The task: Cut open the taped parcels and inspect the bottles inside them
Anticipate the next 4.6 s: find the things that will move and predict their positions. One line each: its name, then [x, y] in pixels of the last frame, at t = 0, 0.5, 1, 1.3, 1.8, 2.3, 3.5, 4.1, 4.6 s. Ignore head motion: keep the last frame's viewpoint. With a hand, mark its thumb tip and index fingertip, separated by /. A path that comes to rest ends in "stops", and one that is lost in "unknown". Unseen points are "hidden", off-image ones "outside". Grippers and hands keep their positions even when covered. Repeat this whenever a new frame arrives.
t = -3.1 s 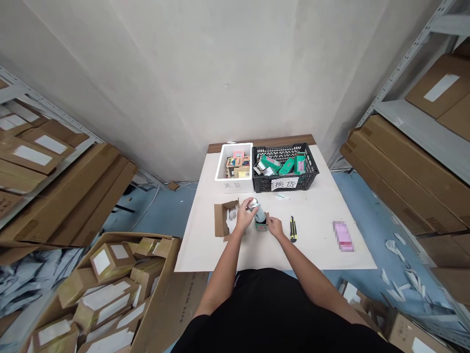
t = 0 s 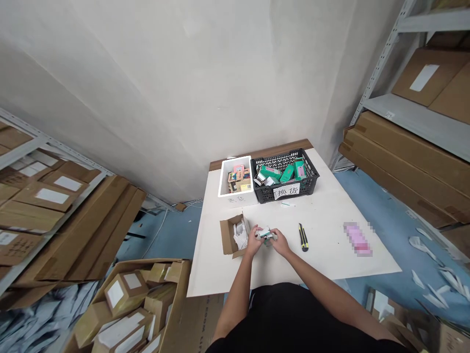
small white-topped product box: [264, 235] [266, 233] [266, 234] [266, 233] [267, 229] [277, 164] [272, 173] stops
open cardboard box with white packing: [236, 236] [236, 236] [236, 236] [236, 236] [236, 236] [236, 236] [233, 238] [250, 240] [369, 276]
left hand: [264, 238]/[263, 229] [265, 238]/[266, 232] [267, 241]/[267, 235] [264, 239]/[267, 238] [265, 234]/[264, 228] [266, 169]/[268, 160] unknown
right hand: [270, 239]/[268, 233] [273, 236]/[270, 231] [274, 239]/[270, 236] [272, 239]/[268, 235] [269, 235]/[270, 229] [281, 168]/[283, 157] [241, 240]/[236, 234] [266, 255]/[263, 252] [367, 308]/[363, 298]

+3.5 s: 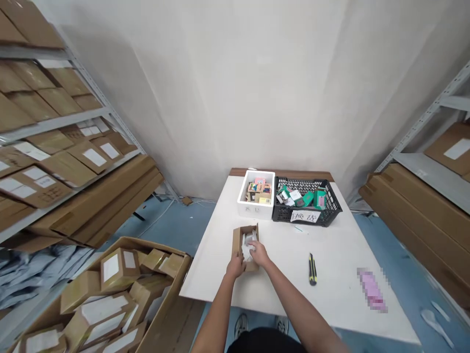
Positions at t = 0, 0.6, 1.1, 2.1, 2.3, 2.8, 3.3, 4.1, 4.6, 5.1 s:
open cardboard box with white packing: [247, 246] [262, 253] [401, 329] hidden hidden hidden hidden hidden hidden hidden
taped parcel with white labels: [43, 343] [43, 343] [43, 343] [43, 343] [43, 343] [43, 343] [43, 343] [43, 343] [43, 343] outside
right hand: [252, 250]/[247, 243] [273, 275]/[270, 271] outside unknown

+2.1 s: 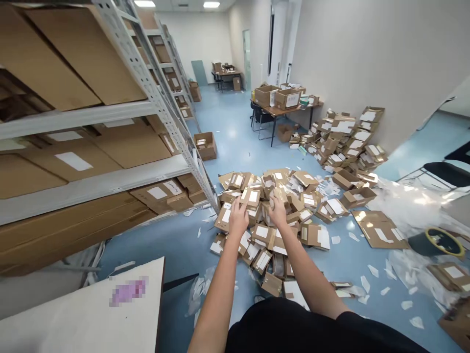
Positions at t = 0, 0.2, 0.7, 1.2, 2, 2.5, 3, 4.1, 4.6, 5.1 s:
left hand: [245, 212]/[249, 201] [227, 223]/[228, 210] [146, 340]/[137, 323] unknown
right hand: [271, 206]/[269, 196] [247, 212]/[243, 202] [170, 289]/[155, 281] unknown

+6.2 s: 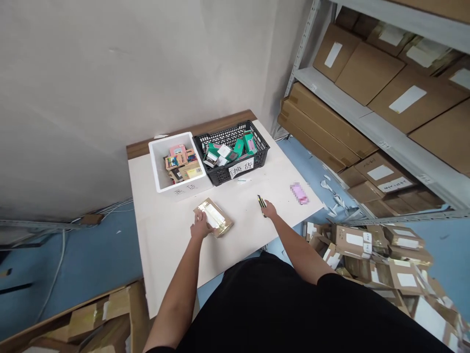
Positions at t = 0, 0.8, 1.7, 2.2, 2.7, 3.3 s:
yellow and black utility knife: [262, 204] [228, 205] [219, 218] [238, 235] [245, 230] [249, 224]
left hand: [215, 228]/[205, 210] [224, 231]/[211, 214] [225, 232]/[214, 214] [225, 231]/[215, 214] [228, 229]/[215, 221] [233, 226]/[229, 211]
right hand: [263, 208]/[265, 200] [232, 210]/[228, 202] [223, 225]/[218, 215] [241, 241]/[235, 231] [245, 235]/[246, 226] [246, 219]/[248, 222]

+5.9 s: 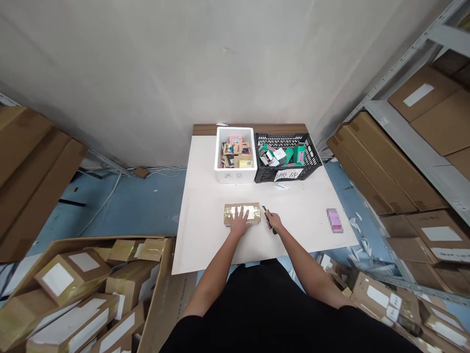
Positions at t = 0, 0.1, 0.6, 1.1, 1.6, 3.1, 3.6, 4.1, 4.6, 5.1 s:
taped parcel with white labels: [242, 213] [243, 213] [243, 213] [242, 213] [247, 216] [255, 224] [255, 223] [248, 218] [241, 213] [244, 214]
yellow and black utility knife: [269, 220] [269, 220] [265, 215] [268, 229] [264, 222] hidden hidden [259, 226] [257, 221] [258, 219]
left hand: [250, 223]/[249, 209] [251, 222]/[250, 209] [252, 222]/[250, 211] [252, 222]/[250, 210] [244, 219]/[239, 209] [252, 220]/[247, 214] [254, 222]/[247, 212] unknown
right hand: [265, 210]/[266, 219] [264, 211]/[265, 220] [260, 214]/[263, 217] [262, 223]/[265, 229] [258, 216]/[263, 219] unknown

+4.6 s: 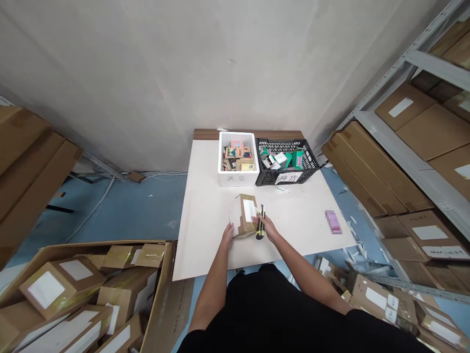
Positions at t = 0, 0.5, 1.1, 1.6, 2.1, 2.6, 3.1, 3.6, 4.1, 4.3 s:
taped parcel with white labels: [244, 216] [247, 216] [248, 215] [250, 215] [251, 216] stops
yellow and black utility knife: [261, 223] [261, 221] [249, 206] [261, 228] [268, 229] [284, 238] [280, 224] [284, 230] [281, 225] [285, 232]
left hand: [235, 224]/[234, 221] [244, 225]/[242, 206] [252, 223]/[243, 208] [249, 225]/[243, 208] [253, 224]/[243, 212] [256, 225]/[257, 211] [263, 224]/[257, 212] stops
right hand: [257, 215]/[255, 218] [255, 214]/[255, 218] [244, 208]/[247, 208] [259, 234]/[260, 233] [268, 234]/[269, 233] [281, 229]/[280, 232] [274, 215]/[277, 223] [276, 222]/[281, 231] [274, 218]/[279, 225] [278, 223]/[282, 231]

